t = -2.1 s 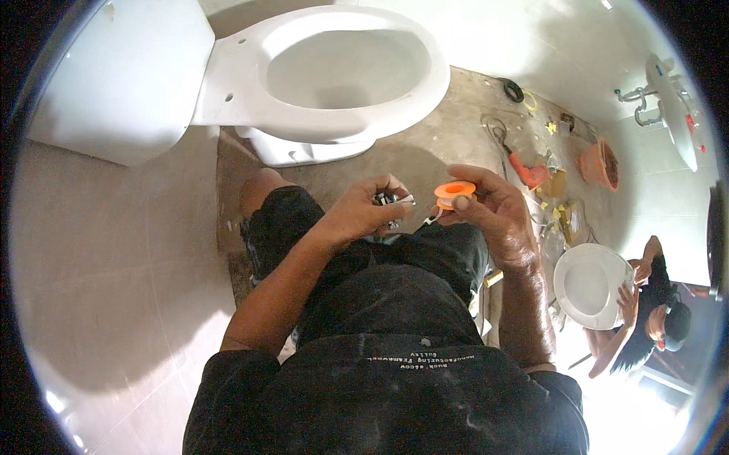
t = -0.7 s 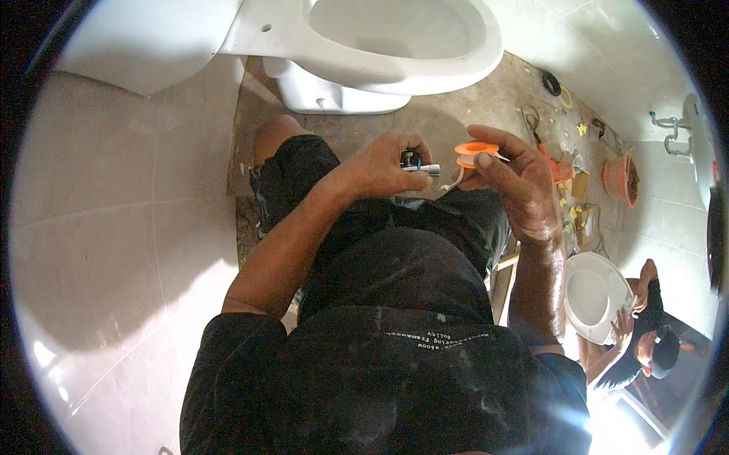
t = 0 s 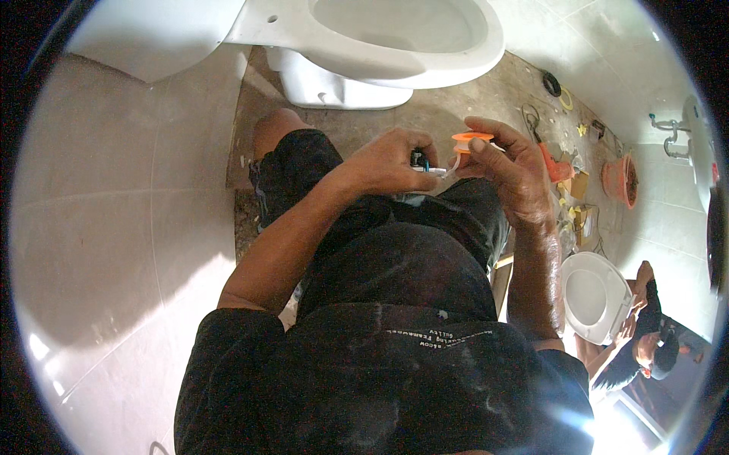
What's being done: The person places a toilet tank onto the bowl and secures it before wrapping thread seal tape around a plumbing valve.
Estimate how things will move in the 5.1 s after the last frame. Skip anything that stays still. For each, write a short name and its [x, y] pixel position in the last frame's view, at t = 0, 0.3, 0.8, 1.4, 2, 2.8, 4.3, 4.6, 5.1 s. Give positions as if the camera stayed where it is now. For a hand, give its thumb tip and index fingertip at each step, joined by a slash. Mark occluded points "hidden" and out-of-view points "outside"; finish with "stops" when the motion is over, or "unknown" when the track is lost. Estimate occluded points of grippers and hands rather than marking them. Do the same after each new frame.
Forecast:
chrome plumbing valve: [421, 164] [416, 171] [387, 156] [370, 144] [382, 127] [403, 135] [417, 138] [428, 153] [422, 145]
orange spool of thread seal tape: [472, 142] [457, 135] [430, 150] [429, 161] [454, 181] [433, 182] [459, 191] [474, 153] [451, 142]
left hand: [431, 183]/[428, 169] [433, 196]/[427, 180] [410, 173]/[409, 155] [385, 135]/[385, 130] [407, 136]/[400, 126] [431, 150]/[425, 139] [441, 152]/[431, 139] [445, 167]/[440, 152] [444, 159]/[441, 144]
right hand: [476, 139]/[468, 127] [470, 131]/[459, 129] [437, 143]/[431, 141] [430, 175]/[428, 149] [450, 192]/[444, 185] [442, 198]/[438, 187] [460, 210]/[457, 195] [489, 155]/[463, 147] [451, 171]/[449, 153]

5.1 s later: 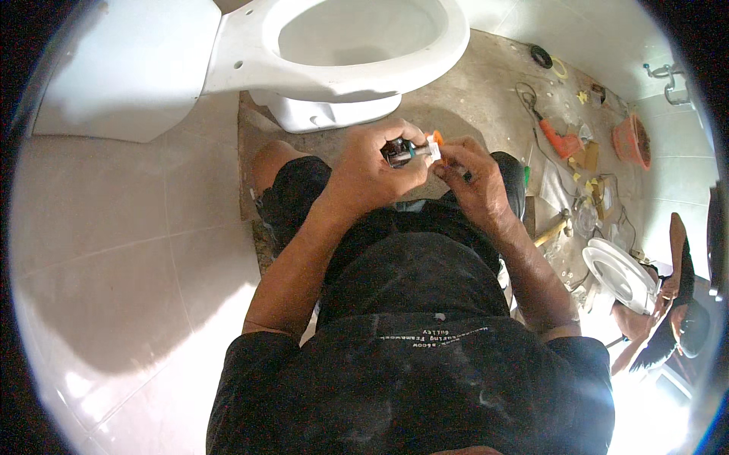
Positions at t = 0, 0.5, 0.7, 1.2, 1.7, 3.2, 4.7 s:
chrome plumbing valve: [402, 152] [418, 157] [422, 155] [409, 138] [422, 143] [435, 149] [436, 152]
orange spool of thread seal tape: [436, 141] [458, 149] [450, 125] [453, 181] hidden [454, 125] [461, 127]
left hand: [426, 162]/[421, 147] [437, 165]/[430, 148] [436, 164]/[431, 150] [428, 146]/[422, 133] [440, 152]/[436, 137] [450, 156]/[447, 140] [453, 161]/[448, 145]
right hand: [443, 171]/[436, 153] [472, 149]/[449, 143] [467, 136]/[450, 124] [457, 190]/[451, 173] [452, 161]/[446, 145] [469, 139]/[458, 128] [479, 132]/[460, 128]

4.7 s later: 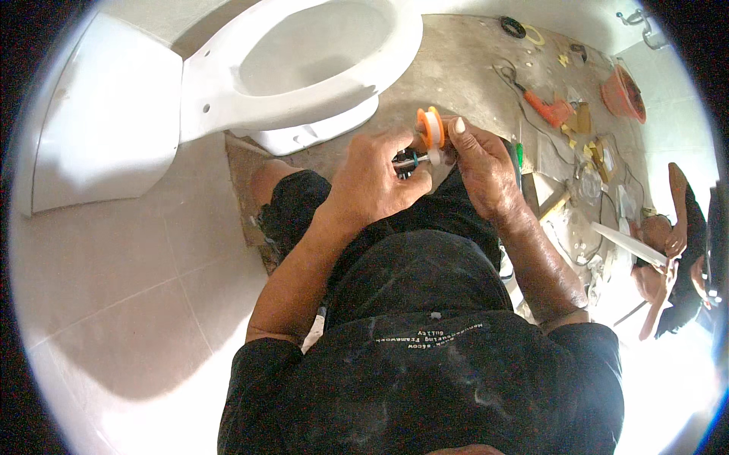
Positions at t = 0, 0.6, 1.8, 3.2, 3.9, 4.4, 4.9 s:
chrome plumbing valve: [407, 163] [407, 160] [398, 165] [405, 156] [425, 158] [424, 182] [353, 58]
orange spool of thread seal tape: [431, 127] [443, 149] [426, 150] [551, 155] stops
left hand: [425, 168]/[418, 152] [428, 166]/[419, 147] [423, 173]/[419, 159] [384, 125]/[404, 129] [408, 127]/[436, 140] [404, 159]/[425, 170] [307, 54]/[351, 50]
right hand: [446, 133]/[427, 130] [444, 160]/[432, 147] [429, 172]/[429, 154] [462, 136]/[472, 116] [449, 161]/[458, 137] [451, 161]/[457, 147] [401, 31]/[395, 30]

